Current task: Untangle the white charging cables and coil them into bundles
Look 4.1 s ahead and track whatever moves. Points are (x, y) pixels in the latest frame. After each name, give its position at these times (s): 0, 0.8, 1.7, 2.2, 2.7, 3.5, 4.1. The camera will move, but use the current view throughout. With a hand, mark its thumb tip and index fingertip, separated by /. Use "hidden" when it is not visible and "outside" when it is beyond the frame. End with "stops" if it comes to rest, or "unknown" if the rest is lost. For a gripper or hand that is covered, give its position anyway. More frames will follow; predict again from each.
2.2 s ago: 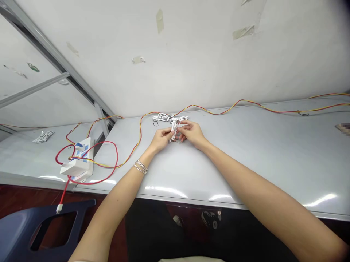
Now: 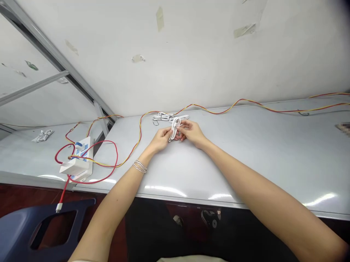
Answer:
black twist tie: (156, 123) (156, 123) (156, 123) (156, 125) (161, 127) (168, 130) hidden
left hand: (177, 130)/(181, 132) (178, 132)/(179, 136) (177, 131)/(180, 132) (160, 128)/(158, 123) (161, 129)/(162, 130) (178, 132)/(171, 127) (179, 132)/(171, 127)

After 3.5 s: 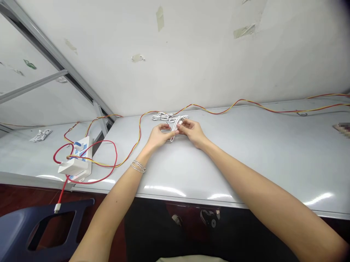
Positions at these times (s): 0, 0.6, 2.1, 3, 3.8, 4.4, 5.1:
coiled white charging cable: (176, 128) (175, 126) (176, 131) (176, 130) (171, 128) (168, 125) (168, 126)
left hand: (178, 131)/(171, 127) (179, 132)/(171, 127) (179, 135)/(177, 129) (180, 137)/(181, 134) (178, 130)/(175, 131) (174, 126)/(172, 126) (167, 124)/(175, 128)
right hand: (176, 125)/(177, 125) (176, 125)/(177, 126) (175, 134)/(171, 123) (172, 133)/(173, 126) (174, 131)/(172, 127) (176, 130)/(177, 131) (176, 126)/(179, 128)

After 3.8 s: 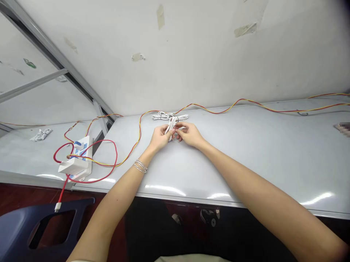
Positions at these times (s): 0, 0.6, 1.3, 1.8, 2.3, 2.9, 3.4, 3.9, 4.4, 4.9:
left hand: (178, 129)/(175, 130) (174, 125)/(172, 126) (167, 124)/(175, 128) (173, 126)/(172, 128) (174, 127)/(168, 127) (174, 127)/(167, 128) (174, 126)/(168, 129) (177, 129)/(170, 130) (177, 128)/(173, 131) (176, 126)/(172, 126)
right hand: (174, 130)/(172, 127) (176, 129)/(177, 131) (176, 125)/(179, 127) (176, 127)/(178, 128) (175, 129)/(177, 130) (174, 132)/(174, 131) (172, 135)/(173, 128) (171, 132)/(173, 132) (171, 133)/(177, 134) (170, 129)/(179, 133)

